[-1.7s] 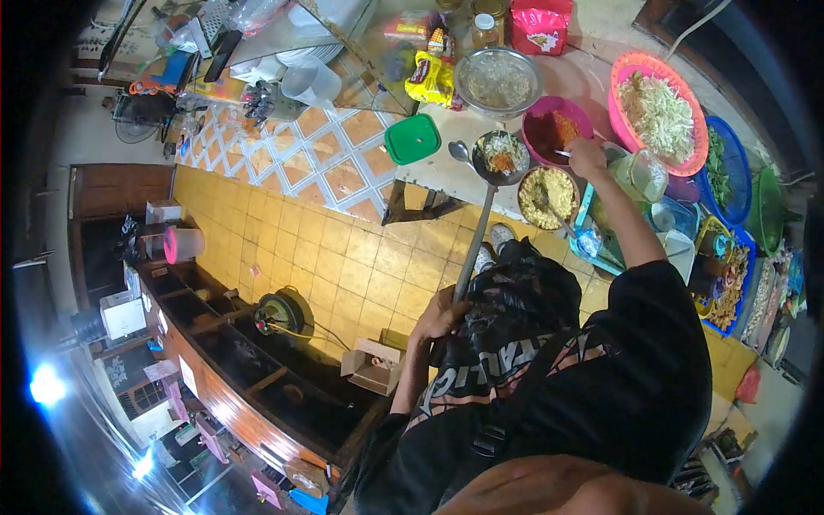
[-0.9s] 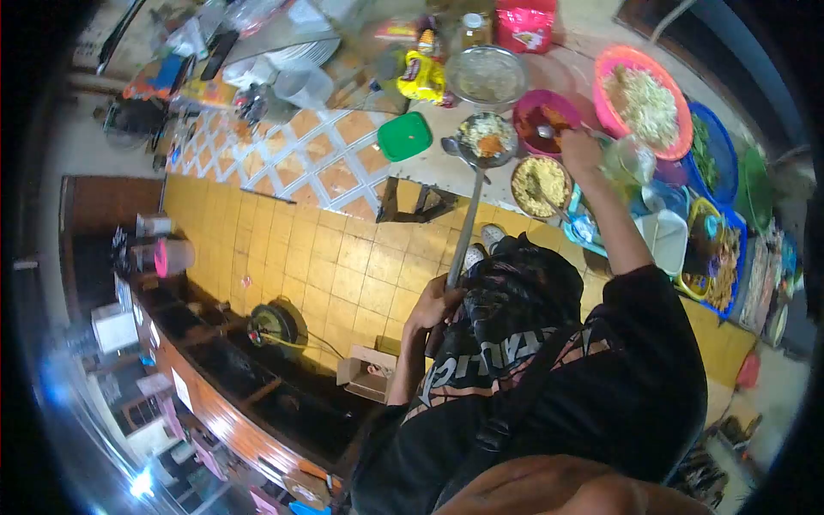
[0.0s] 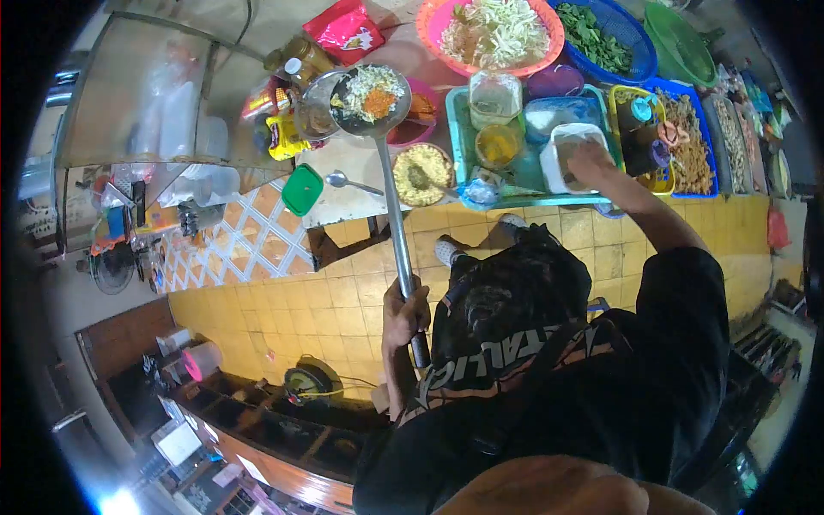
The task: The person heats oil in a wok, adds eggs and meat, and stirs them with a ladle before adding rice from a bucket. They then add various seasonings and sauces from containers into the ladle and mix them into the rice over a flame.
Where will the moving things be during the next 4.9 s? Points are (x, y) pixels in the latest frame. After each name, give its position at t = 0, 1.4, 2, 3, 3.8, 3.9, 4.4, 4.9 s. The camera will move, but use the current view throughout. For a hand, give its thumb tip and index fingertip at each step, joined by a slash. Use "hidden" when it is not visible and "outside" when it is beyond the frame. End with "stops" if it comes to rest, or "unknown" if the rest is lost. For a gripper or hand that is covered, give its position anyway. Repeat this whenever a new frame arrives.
long-handled metal ladle: (389, 187) (507, 213) (524, 225) (520, 220) (525, 222) (525, 223) (528, 230) (467, 261)
left hand: (424, 284)/(418, 288) (549, 319)/(539, 324) (549, 337)/(538, 328) (546, 337)/(535, 324) (545, 330)/(533, 318) (544, 332)/(533, 320) (544, 343)/(537, 326) (523, 346)/(521, 349)
right hand: (581, 163)/(583, 164) (613, 162)/(606, 158) (613, 156)/(607, 152) (600, 158)/(598, 158) (619, 161)/(613, 157) (621, 160)/(615, 155) (611, 144)/(604, 139) (520, 146)/(519, 145)

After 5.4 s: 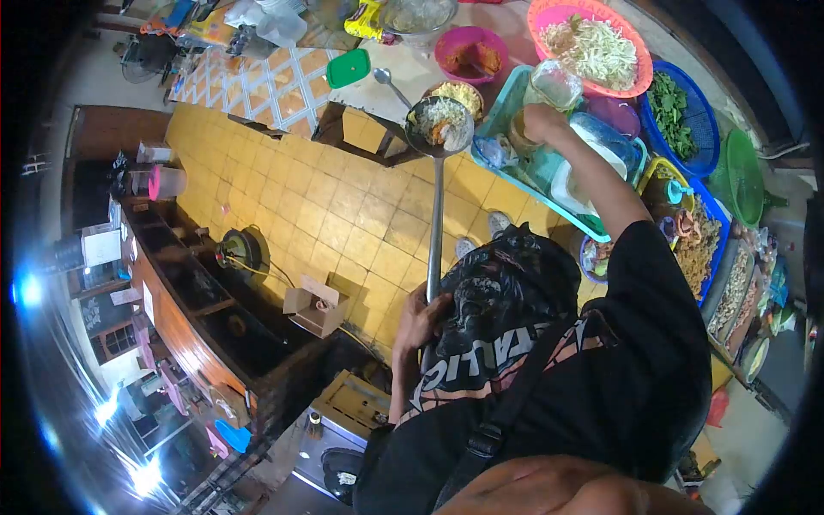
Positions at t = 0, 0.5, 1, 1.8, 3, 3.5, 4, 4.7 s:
long-handled metal ladle: (439, 191) (454, 175) (461, 180) (455, 181) (488, 160) (526, 163) (520, 167) (536, 214)
sauce bottle with light blue cap: (669, 194) (669, 194) (669, 194) (669, 194) (669, 194) (673, 189) (706, 150) (636, 136)
left hand: (448, 292)/(442, 294) (452, 281)/(445, 284) (455, 281)/(452, 277) (451, 283)/(445, 285) (466, 269)/(458, 274) (480, 273)/(472, 271) (471, 282)/(464, 268) (475, 313)/(478, 302)
right hand: (535, 124)/(536, 123) (559, 130)/(554, 124) (567, 122)/(559, 120) (553, 128)/(554, 127) (663, 169)/(675, 166) (658, 164)/(682, 187) (690, 139)/(721, 146) (646, 151)/(623, 122)

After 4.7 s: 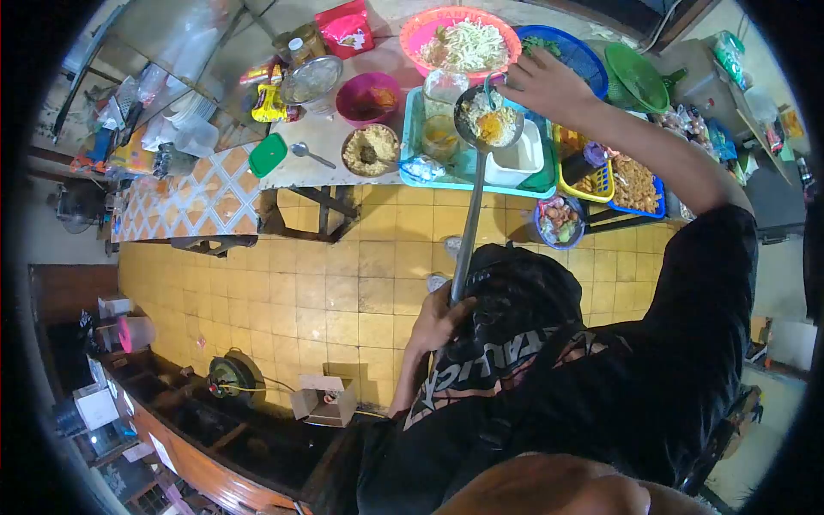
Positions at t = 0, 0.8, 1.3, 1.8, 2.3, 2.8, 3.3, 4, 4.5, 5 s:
long-handled metal ladle: (478, 187) (539, 165) (591, 140) (568, 141) (556, 127) (621, 132) (661, 169) (669, 179) stops
sauce bottle with light blue cap: (520, 81) (578, 75) (604, 77) (592, 100) (575, 135) stops
metal serving scoop: hidden hidden hidden hidden hidden (684, 201) (692, 196) (678, 189) (689, 177) (678, 188)
left hand: (471, 296)/(469, 289) (539, 266)/(528, 260) (609, 226)/(599, 229) (596, 226)/(588, 229) (575, 222)/(569, 227) (621, 204)/(613, 203) (652, 210)/(645, 207) (659, 209)/(653, 209) stops
right hand: (534, 88)/(505, 77) (590, 87)/(572, 76) (615, 76)/(601, 67) (601, 112)/(589, 77) (594, 132)/(585, 116) (694, 202)/(693, 203) (696, 201)/(694, 202) (680, 197)/(680, 195) (703, 196)/(700, 192) (679, 192)/(680, 192)

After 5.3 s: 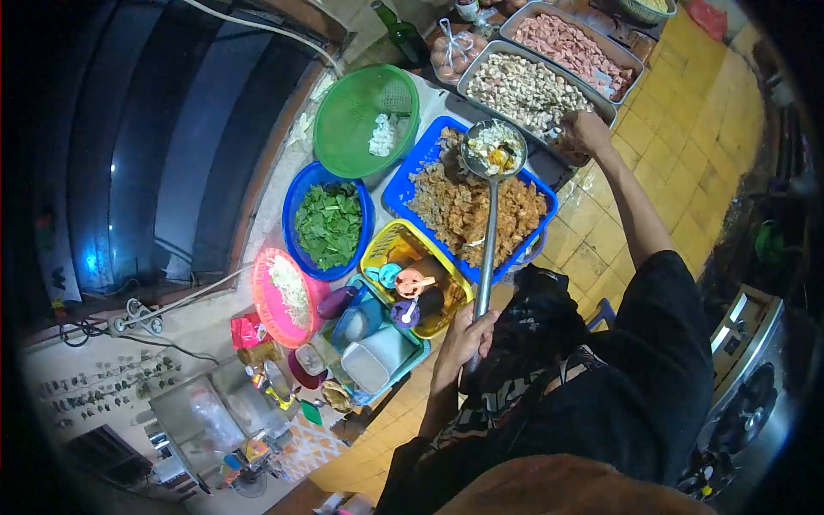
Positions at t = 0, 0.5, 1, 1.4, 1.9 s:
long-handled metal ladle: (492, 214) (505, 216) (487, 239) (353, 384) outside
metal serving scoop: (559, 131) (537, 132) (554, 134) hidden hidden
left hand: (496, 309)/(492, 314) (506, 311)/(498, 316) (489, 337)/(486, 340) (416, 445)/(419, 440) outside
right hand: (567, 122)/(564, 119) (568, 131)/(559, 126) (585, 140)/(584, 135) (424, 326)/(413, 317) (467, 492)/(462, 485)

